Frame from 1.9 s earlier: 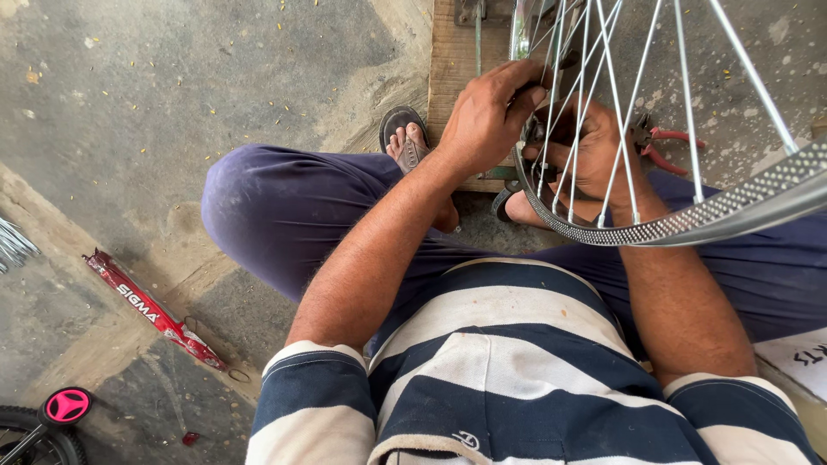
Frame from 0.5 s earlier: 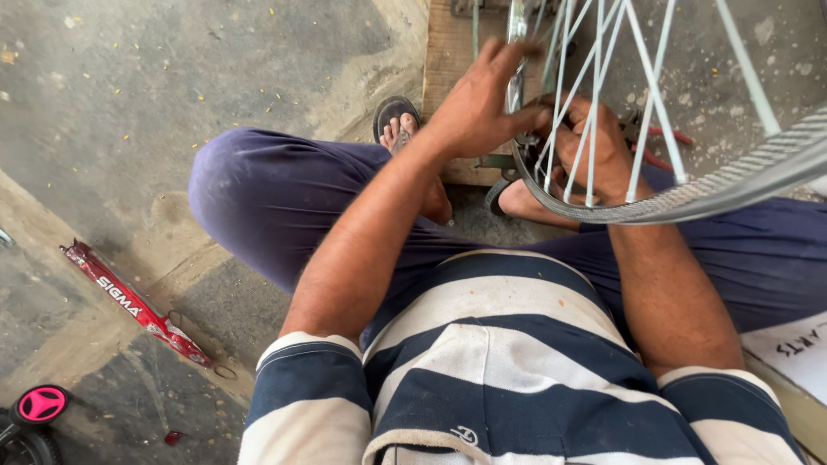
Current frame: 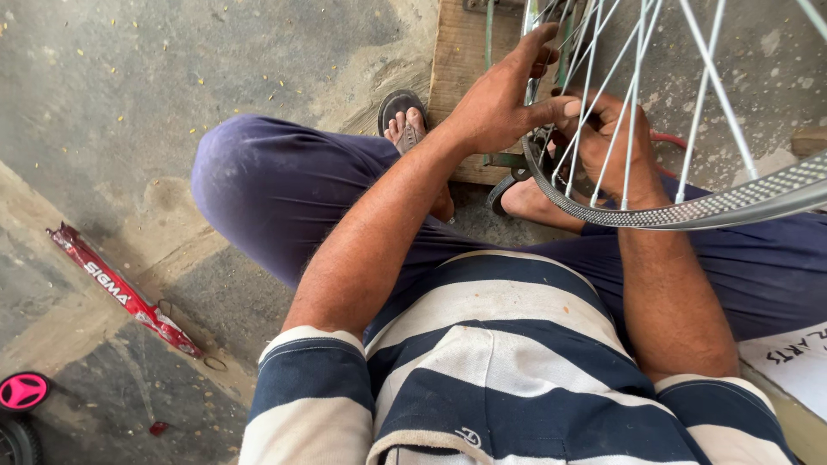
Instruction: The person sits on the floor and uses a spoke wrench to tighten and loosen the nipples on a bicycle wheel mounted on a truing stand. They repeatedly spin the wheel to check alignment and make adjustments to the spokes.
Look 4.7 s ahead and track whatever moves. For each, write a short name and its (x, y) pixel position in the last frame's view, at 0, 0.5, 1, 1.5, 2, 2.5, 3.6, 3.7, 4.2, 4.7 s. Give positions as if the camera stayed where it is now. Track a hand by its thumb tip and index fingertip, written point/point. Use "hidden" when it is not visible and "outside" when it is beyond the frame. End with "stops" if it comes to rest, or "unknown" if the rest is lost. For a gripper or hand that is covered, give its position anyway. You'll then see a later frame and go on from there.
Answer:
round metal spoke wrench: hidden hidden hidden (549, 154) (547, 137) (551, 147) (552, 124) (563, 114) (562, 116) (548, 132)
left hand: (573, 114)/(549, 25) (575, 114)/(552, 30) (576, 112)/(552, 30) (576, 119)/(552, 27) (574, 125)/(553, 33) (588, 132)/(562, 36) (552, 85)/(564, 57) (554, 84)/(565, 57) (552, 87)/(559, 61) (550, 91)/(557, 71)
right hand: (557, 111)/(555, 111) (553, 125)/(560, 108) (563, 127)/(551, 111) (538, 117)/(560, 112) (553, 115)/(563, 107) (558, 135)/(562, 127) (560, 123)/(559, 108) (571, 108)/(568, 97) (565, 121)/(567, 98) (546, 131)/(544, 114)

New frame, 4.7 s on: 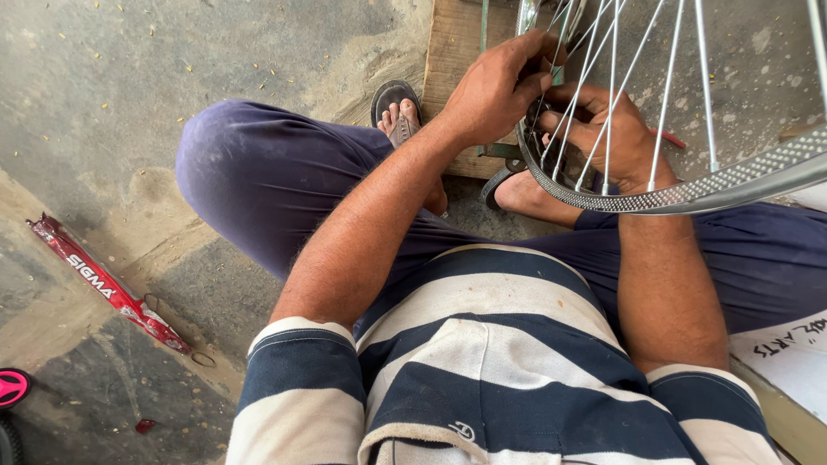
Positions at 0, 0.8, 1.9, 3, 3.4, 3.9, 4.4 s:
silver spoked bicycle wheel: (659, 80) (663, 81) outside outside (741, 25) (744, 32) (775, 14)
round metal spoke wrench: (543, 119) hidden hidden (617, 62) (622, 66) (611, 72) (611, 83)
left hand: (545, 77)/(552, 56) (555, 117)/(537, 76) (696, 219)/(693, 166) (662, 225)/(660, 141) (541, 165)/(554, 124) (555, 177)/(569, 139) (592, 198)/(603, 163)
right hand: (541, 118)/(538, 101) (562, 129)/(554, 101) (603, 55)/(612, 46) (629, 52)/(633, 61) (630, 55)/(637, 54) (628, 62)/(635, 61) (621, 80)/(630, 77)

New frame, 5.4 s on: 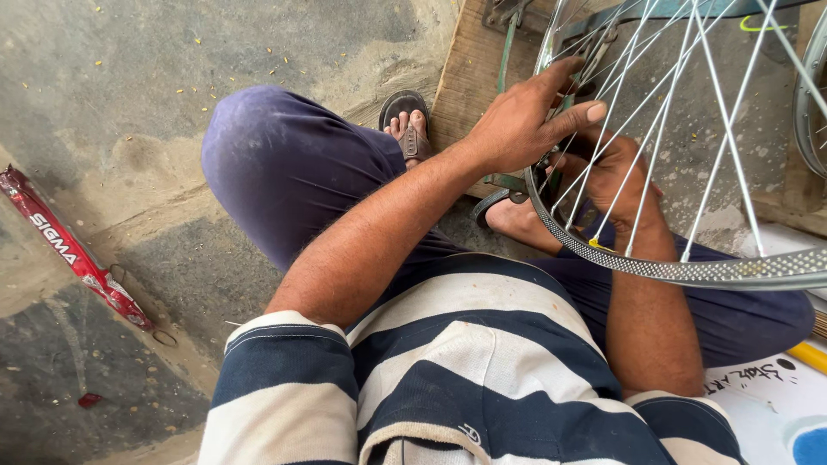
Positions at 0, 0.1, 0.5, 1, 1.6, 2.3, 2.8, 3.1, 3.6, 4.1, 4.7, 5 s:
silver spoked bicycle wheel: (685, 116) (684, 120) (687, 117) (688, 126) (688, 125) (685, 125) (682, 122) (685, 125) (677, 130) (670, 120) outside outside
round metal spoke wrench: (568, 168) (565, 170) (553, 179) (546, 181) (555, 158) (563, 161) (570, 162) (573, 163) hidden hidden hidden hidden
left hand: (596, 115)/(575, 57) (596, 117)/(575, 58) (605, 130)/(579, 75) (590, 108)/(575, 102) (571, 125)/(568, 113) (565, 170)/(553, 131) (589, 133)/(571, 71) (588, 141)/(573, 80) (585, 141)/(571, 83) (590, 146)/(573, 84) (566, 126)/(562, 66) (581, 119)/(566, 64)
right hand: (553, 160)/(551, 142) (542, 157)/(543, 134) (552, 171)/(551, 146) (551, 202)/(548, 166) (555, 172)/(556, 154) (559, 179)/(573, 158) (555, 165)/(554, 153) (578, 161)/(578, 149) (551, 176)/(562, 149) (560, 182)/(556, 161) (538, 164)/(550, 131) (559, 164)/(581, 126)

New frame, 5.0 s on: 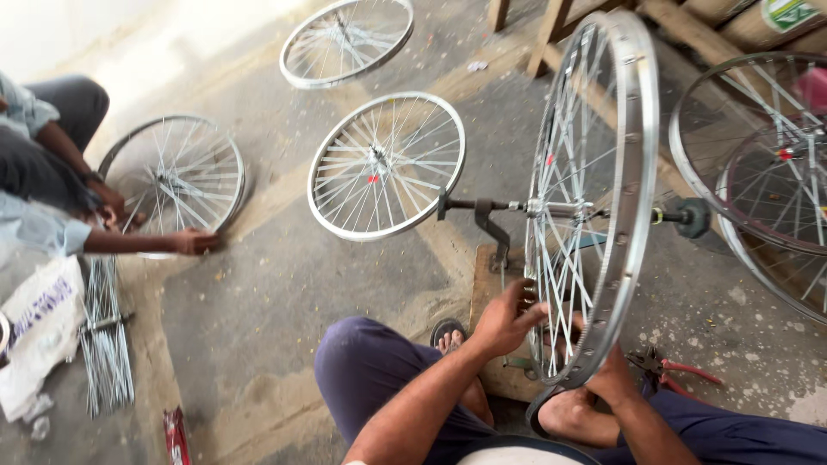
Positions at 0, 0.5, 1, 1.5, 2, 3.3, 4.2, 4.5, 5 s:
silver spoked bicycle wheel: (588, 207) (611, 201) (611, 259) (625, 301) (625, 307) (632, 316) stops
left hand: (548, 308)/(532, 279) (594, 269)/(611, 221) (517, 326)/(510, 319) (502, 332)/(483, 334) (503, 335)/(493, 342) (502, 336)/(488, 350) (533, 349)/(531, 347) (533, 351)/(533, 348) (546, 336)/(542, 319)
right hand: (563, 349)/(567, 318) (596, 338)/(598, 330) (612, 336)/(622, 330) (598, 325)/(608, 318) (598, 322)/(605, 319) (593, 335)/(604, 334) stops

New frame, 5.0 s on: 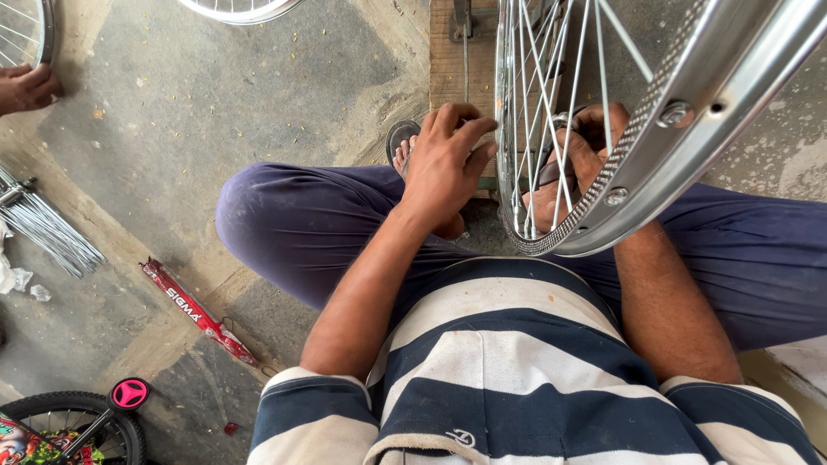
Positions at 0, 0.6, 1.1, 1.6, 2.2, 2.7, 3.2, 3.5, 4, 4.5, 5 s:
silver spoked bicycle wheel: (620, 90) (623, 86) (624, 90) (625, 90) (623, 98) (626, 96) (624, 96) (629, 89) (648, 70) (642, 77) (644, 80)
round metal spoke wrench: (563, 121) (565, 119) (568, 117) (582, 113) (570, 118) (569, 117) (569, 120) (547, 123) (513, 128) (504, 138) (503, 156)
left hand: (500, 143)/(497, 118) (498, 214)/(502, 182) (513, 232)/(512, 197) (518, 233)/(523, 212) (499, 223)/(504, 192) (514, 243)/(512, 215) (515, 237)/(512, 217) (487, 112)/(483, 88) (505, 73)/(508, 50) (503, 79)/(507, 62) (504, 78)/(507, 64)
right hand: (562, 130)/(576, 124) (561, 128)/(577, 119) (570, 124)/(576, 108) (598, 124)/(585, 112) (577, 119)/(584, 105) (581, 120)/(581, 105) (576, 115)/(575, 101) (558, 133)/(560, 114) (522, 136)/(519, 104) (499, 143)/(501, 125) (497, 139)/(525, 139)

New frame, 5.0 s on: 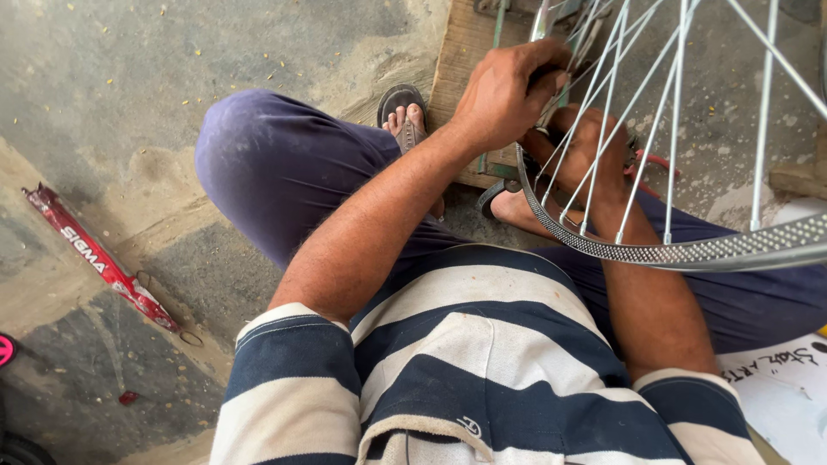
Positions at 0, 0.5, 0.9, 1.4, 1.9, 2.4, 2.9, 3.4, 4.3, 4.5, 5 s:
silver spoked bicycle wheel: (672, 110) (675, 116) (675, 107) (644, 117) (641, 120) (644, 118) (717, 125) (671, 118) (655, 121) (648, 122) (645, 124)
round metal spoke wrench: (542, 155) (547, 179) hidden hidden hidden hidden hidden (606, 123) (601, 125) (597, 125) (595, 125)
left hand: (562, 75)/(565, 60) (589, 95)/(571, 93) (573, 84)/(559, 75) (549, 94)/(548, 75) (550, 97)/(543, 80) (549, 98)/(544, 81) (644, 263)/(644, 205) (509, 211)/(523, 180) (478, 155)/(491, 141) (487, 136)/(489, 140) (498, 142)/(495, 141)
right hand: (525, 134)/(551, 140) (563, 187)/(533, 162) (520, 157)/(540, 138) (560, 145)/(562, 118) (517, 140)/(539, 118) (548, 122)/(540, 104) (543, 147)/(555, 117) (592, 134)/(605, 115) (586, 129)/(598, 119) (580, 134)/(600, 120) (581, 133)/(596, 114)

